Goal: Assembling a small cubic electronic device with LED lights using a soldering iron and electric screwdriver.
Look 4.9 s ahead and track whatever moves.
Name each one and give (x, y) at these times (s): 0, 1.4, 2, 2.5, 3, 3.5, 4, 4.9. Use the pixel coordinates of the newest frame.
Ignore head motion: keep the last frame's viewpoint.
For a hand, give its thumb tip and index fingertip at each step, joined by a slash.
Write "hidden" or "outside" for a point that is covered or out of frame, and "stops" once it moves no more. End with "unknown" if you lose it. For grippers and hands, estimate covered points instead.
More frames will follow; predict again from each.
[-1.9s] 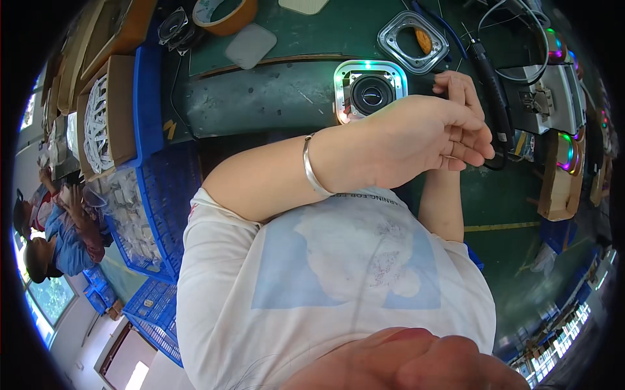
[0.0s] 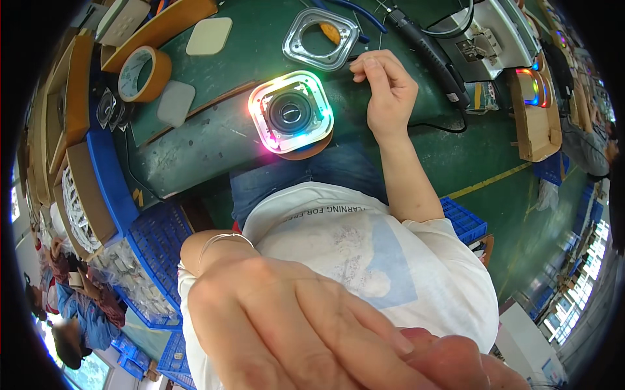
cube speaker with LED lights: (291, 113) (291, 113) (291, 113) (291, 113) (289, 117) (298, 116) (297, 112) (317, 111)
clear square ring cover: (320, 40) (320, 40) (320, 40) (317, 39) (293, 109) (296, 114) (295, 109) (316, 107)
black electric screwdriver: (432, 57) (432, 57) (432, 57) (432, 57) (432, 57) (432, 57) (432, 57) (512, 98)
left hand: outside (393, 335)/(498, 249) (363, 202)/(426, 109) (269, 172)/(271, 176) (289, 131)/(260, 79) (291, 123)/(273, 82) (294, 93)/(289, 66) (318, 91)/(320, 64)
right hand: (367, 62)/(353, 68) (369, 61)/(354, 65) (366, 59)/(355, 67) (332, 63)/(340, 17) (328, 143)/(300, 61) (328, 147)/(286, 78) (427, 80)/(408, 51) (568, 117)/(558, 93)

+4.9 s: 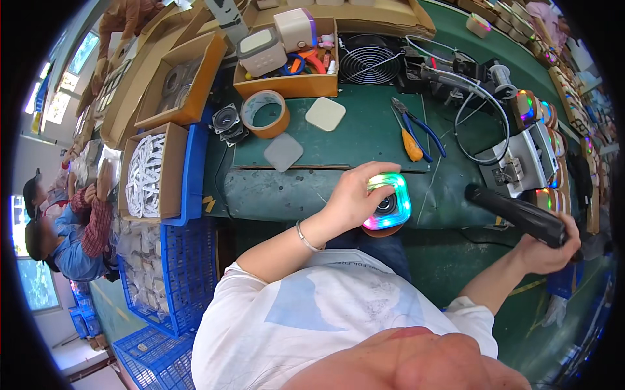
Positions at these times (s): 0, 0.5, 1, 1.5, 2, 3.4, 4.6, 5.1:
cube speaker with LED lights: (385, 204) (383, 202) (389, 204) (392, 205) (394, 205) (404, 196) (402, 195) (405, 221)
clear square ring cover: (385, 201) (381, 200) (388, 202) (392, 203) (394, 204) (405, 194) (403, 194) (405, 220)
black electric screwdriver: (518, 214) (518, 167) (545, 160) (504, 180) (481, 157) (513, 222) (493, 204) (554, 163)
left hand: (390, 189)/(396, 170) (385, 192)/(391, 170) (393, 193)/(399, 173) (397, 190)/(401, 173) (397, 192)/(403, 175) (412, 215)/(413, 166) (409, 213)/(408, 166) (401, 203)/(416, 186)
right hand: (561, 224)/(557, 206) (554, 171)/(496, 152) (581, 165)/(548, 139) (561, 221)/(482, 146) (547, 184)/(453, 144) (564, 271)/(516, 191) (543, 218)/(488, 185) (587, 174)/(553, 143)

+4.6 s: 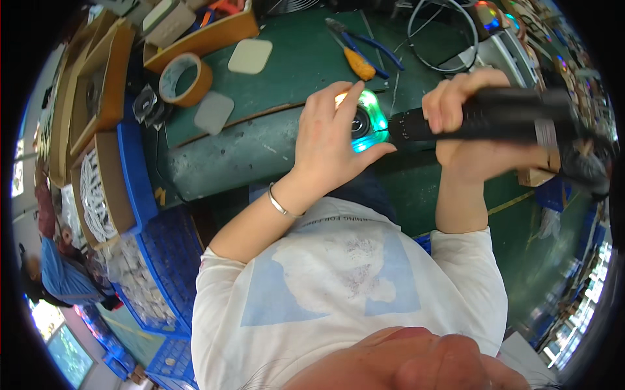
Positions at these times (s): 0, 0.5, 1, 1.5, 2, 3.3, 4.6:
cube speaker with LED lights: (361, 123) (370, 151) (371, 150) (373, 151) (370, 148) (181, 227) (326, 144)
clear square ring cover: (362, 121) (371, 150) (372, 149) (374, 150) (371, 147) (164, 198) (328, 139)
black electric screwdriver: (488, 117) (538, 70) (515, 122) (481, 100) (488, 134) (439, 94) (439, 94)
cream square grille panel: (250, 56) (250, 56) (250, 56) (250, 56) (250, 56) (250, 56) (342, 129)
left hand: (375, 143)/(360, 88) (363, 132)/(376, 110) (372, 134)/(372, 112) (374, 136)/(373, 116) (365, 131)/(365, 110) (171, 230)/(210, 133) (326, 161)/(305, 105)
right hand: (548, 135)/(472, 93) (579, 90)/(533, 52) (577, 181)/(475, 67) (561, 141)/(435, 77) (548, 182)/(480, 94) (291, 69)/(287, 53) (360, 156)/(330, 140)

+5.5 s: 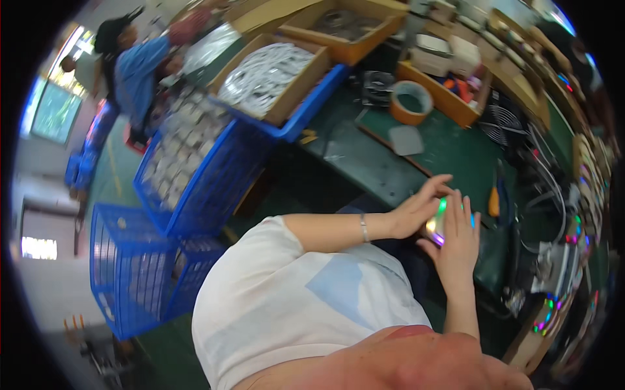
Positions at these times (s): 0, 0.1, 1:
cube speaker with LED lights: (444, 222) (443, 223) (579, 335)
clear square ring cover: (446, 220) (445, 221) (578, 327)
cream square grille panel: (442, 221) (437, 222) (575, 325)
left hand: (441, 206)/(450, 177) (441, 212)/(451, 179) (451, 226)/(465, 210)

